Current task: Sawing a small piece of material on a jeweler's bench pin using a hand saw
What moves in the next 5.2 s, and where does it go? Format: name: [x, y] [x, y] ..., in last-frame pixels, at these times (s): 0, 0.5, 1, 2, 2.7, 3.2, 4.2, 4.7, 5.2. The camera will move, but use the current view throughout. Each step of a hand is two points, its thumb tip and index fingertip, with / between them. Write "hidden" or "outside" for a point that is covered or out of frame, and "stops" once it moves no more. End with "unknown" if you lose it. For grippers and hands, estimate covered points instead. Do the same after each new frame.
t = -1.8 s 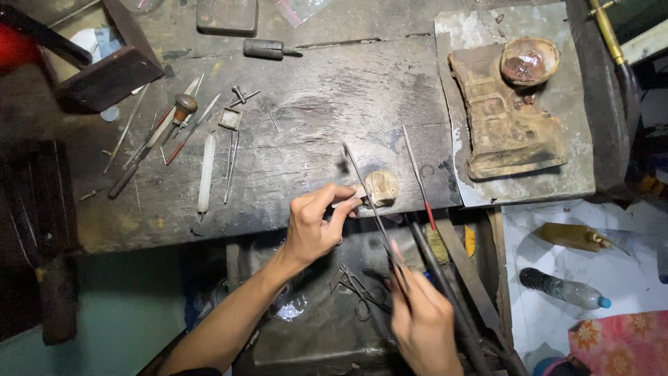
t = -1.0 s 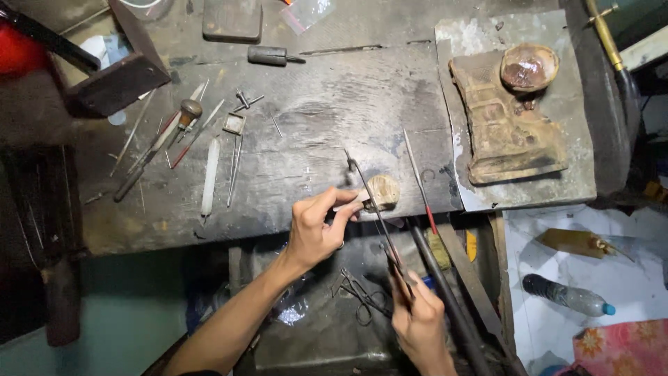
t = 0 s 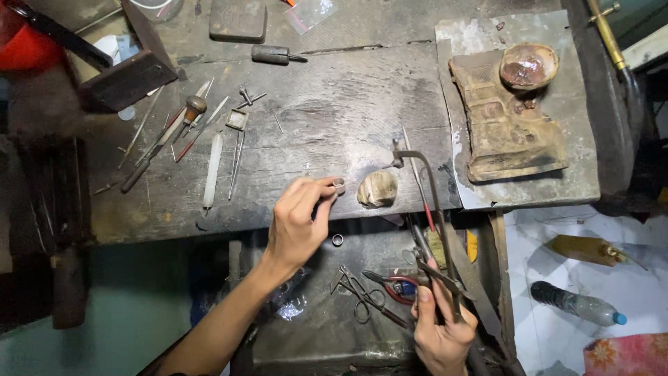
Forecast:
jeweler's hand saw: [436, 232] [452, 226] [430, 220] [354, 238] [445, 219] [423, 202] [414, 187] stops
metal strip with curled end: [336, 187] [324, 194] [324, 194] [324, 194] [349, 186] [377, 172] [383, 166] [378, 169] [377, 169]
white wax candle: [213, 170] [213, 170] [214, 168] [273, 215] [218, 179] stops
left hand: [332, 196]/[335, 192] [341, 265]/[336, 268] [225, 180]/[204, 171] [264, 216]/[272, 194] [351, 193]/[345, 193] [387, 170]/[381, 174] [378, 168]/[375, 174] stops
right hand: [423, 290]/[429, 272] [429, 288]/[440, 264] [415, 284]/[423, 265] [370, 299]/[375, 278] [420, 289]/[444, 261] [414, 273]/[430, 247] [407, 255]/[412, 234] [405, 253]/[410, 231] [404, 258]/[410, 234]

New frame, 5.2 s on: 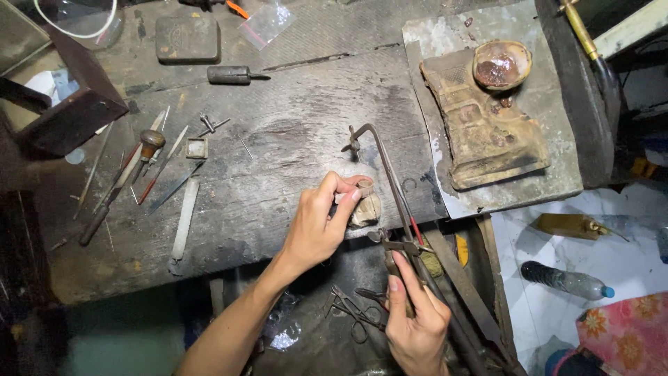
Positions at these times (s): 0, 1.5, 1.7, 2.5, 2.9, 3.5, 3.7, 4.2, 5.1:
jeweler's hand saw: [395, 204] [401, 214] [398, 202] [394, 209] [389, 199] [393, 214] [393, 225] [387, 192] [392, 214]
right hand: [394, 282]/[397, 256] [400, 291]/[405, 264] [392, 280]/[396, 251] [394, 284]/[395, 257] [385, 281]/[390, 253] [390, 288]/[395, 261] [389, 295]/[392, 266] [383, 274]/[387, 246] [386, 289]/[390, 263]

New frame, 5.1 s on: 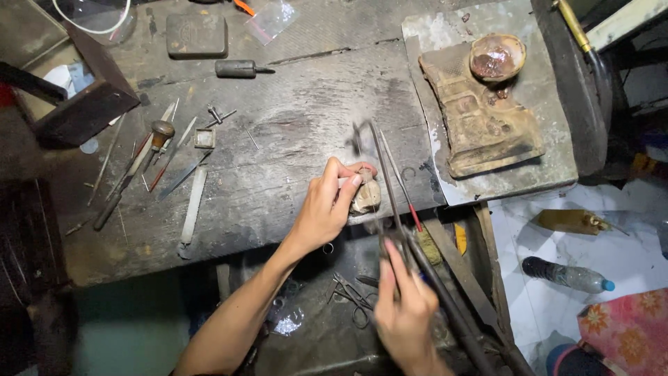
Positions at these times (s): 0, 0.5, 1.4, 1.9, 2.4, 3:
jeweler's hand saw: [390, 198] [393, 210] [451, 195] [435, 197] [370, 213] [356, 206]
metal strip with curled end: [357, 179] [356, 178] [363, 178] [354, 180] [330, 198] [330, 204]
left hand: [357, 177]/[352, 181] [356, 177]/[351, 181] [358, 189]/[360, 183] [351, 190]/[350, 191] [330, 199]/[330, 199] [338, 211]/[336, 198]
right hand: [384, 269]/[389, 244] [390, 277]/[392, 249] [421, 267]/[429, 248] [407, 276]/[438, 244] [378, 281]/[379, 262] [370, 265]/[369, 244]

